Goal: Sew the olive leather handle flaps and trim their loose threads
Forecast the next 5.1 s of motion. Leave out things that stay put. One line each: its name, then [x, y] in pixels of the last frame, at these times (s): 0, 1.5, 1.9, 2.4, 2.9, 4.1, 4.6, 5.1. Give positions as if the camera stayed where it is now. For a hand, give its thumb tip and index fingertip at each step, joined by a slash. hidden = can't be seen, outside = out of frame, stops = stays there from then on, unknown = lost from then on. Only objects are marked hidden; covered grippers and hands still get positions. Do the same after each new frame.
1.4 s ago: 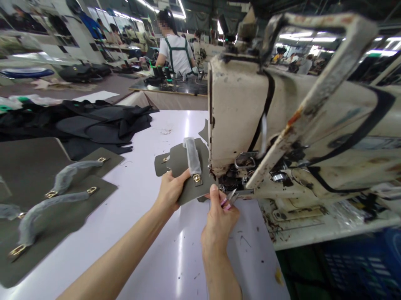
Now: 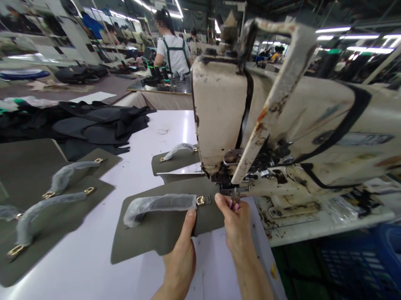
pink thread snips: [235, 203] [190, 191] [190, 194] [249, 218] [244, 214] [242, 217] [239, 218] [239, 220]
olive leather flap with wrapped handle: [169, 218] [184, 203] [184, 203] [184, 203] [187, 203] [188, 205] [188, 206] [189, 202]
olive leather flap with wrapped handle: hidden [177, 159] [179, 154] [177, 130] stops
left hand: [192, 209]/[180, 199] [152, 173]/[160, 166] [159, 155]/[167, 153] [217, 252]/[220, 259] [214, 216]/[222, 233] [214, 215]/[218, 234] [216, 214]/[222, 233] [197, 207]/[196, 183]
right hand: [218, 194]/[224, 213] [193, 177]/[186, 180] [193, 181]/[186, 183] [234, 208]/[231, 207] [229, 208]/[221, 203] [221, 222]/[220, 211] [222, 214]/[218, 226] [222, 212]/[219, 221]

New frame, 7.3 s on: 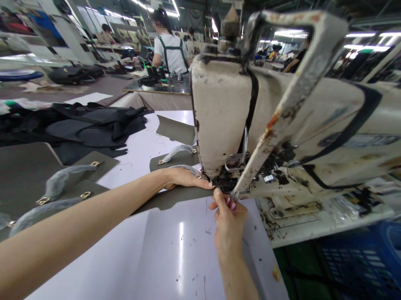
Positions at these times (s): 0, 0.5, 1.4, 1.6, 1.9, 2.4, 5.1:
pink thread snips: [231, 201] [225, 200] [234, 202] [238, 206] [241, 203] [241, 207] [244, 198]
olive leather flap with wrapped handle: [172, 192] [172, 195] [198, 244] [209, 243] [219, 240] [222, 241] [212, 221]
left hand: [214, 187]/[211, 186] [211, 189]/[206, 193] [210, 191]/[212, 194] [211, 192]/[211, 191] [214, 190]/[209, 187] [222, 227]/[216, 206] unknown
right hand: [218, 188]/[213, 202] [212, 188]/[202, 199] [214, 196]/[210, 198] [216, 203]/[213, 208] [219, 204]/[219, 212] [218, 211]/[219, 217] [221, 192]/[220, 199]

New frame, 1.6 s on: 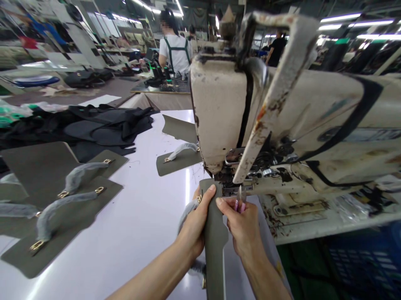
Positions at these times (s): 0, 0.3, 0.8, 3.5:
pink thread snips: [240, 202] [243, 199] [243, 203] [247, 194]
olive leather flap with wrapped handle: [212, 236] [222, 233] [225, 234] [215, 215]
left hand: [214, 188]/[214, 187] [216, 186]/[212, 183] [224, 220]/[219, 202] unknown
right hand: [219, 198]/[216, 203] [221, 199]/[222, 207] [221, 206]/[222, 211] [224, 188]/[223, 195]

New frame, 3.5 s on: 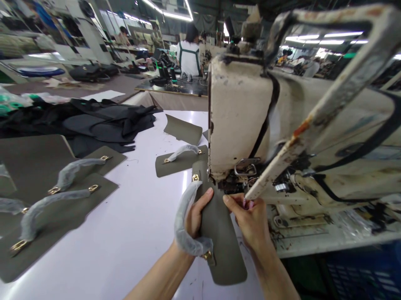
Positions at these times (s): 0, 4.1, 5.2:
pink thread snips: [249, 203] [235, 203] [240, 210]
olive leather flap with wrapped handle: [214, 225] [197, 199] [203, 209]
right hand: [225, 196]/[223, 203] [219, 195]/[215, 211] [217, 202]/[214, 210]

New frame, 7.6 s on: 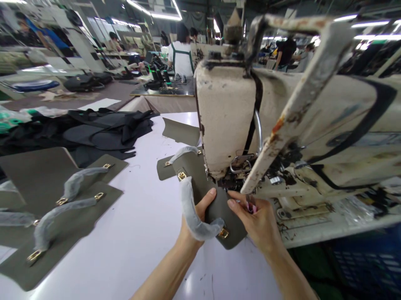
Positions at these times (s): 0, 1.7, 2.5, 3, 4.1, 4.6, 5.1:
pink thread snips: [251, 206] [247, 206] [248, 213] [243, 205] [229, 206] [228, 203] [233, 206]
olive leather flap with wrapped handle: [209, 204] [210, 193] [207, 187] [206, 178] [201, 171] [192, 169] [178, 194]
right hand: [230, 201]/[226, 193] [229, 197]/[225, 190] [227, 209]/[231, 201] [225, 196]/[231, 204] [217, 195]/[212, 213] [216, 191]/[209, 204] [219, 196]/[220, 214]

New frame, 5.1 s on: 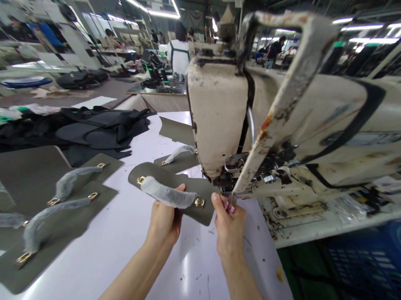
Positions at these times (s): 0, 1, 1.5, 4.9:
pink thread snips: [229, 205] [233, 209] [238, 208] [227, 201]
olive leather flap with wrapped handle: [174, 193] [161, 216] [162, 220] [169, 191]
left hand: [187, 186]/[185, 183] [208, 212]/[211, 193] [211, 212]/[216, 193] unknown
right hand: [216, 195]/[217, 213] [221, 203]/[220, 219] [223, 201]/[229, 220] [215, 187]/[202, 202]

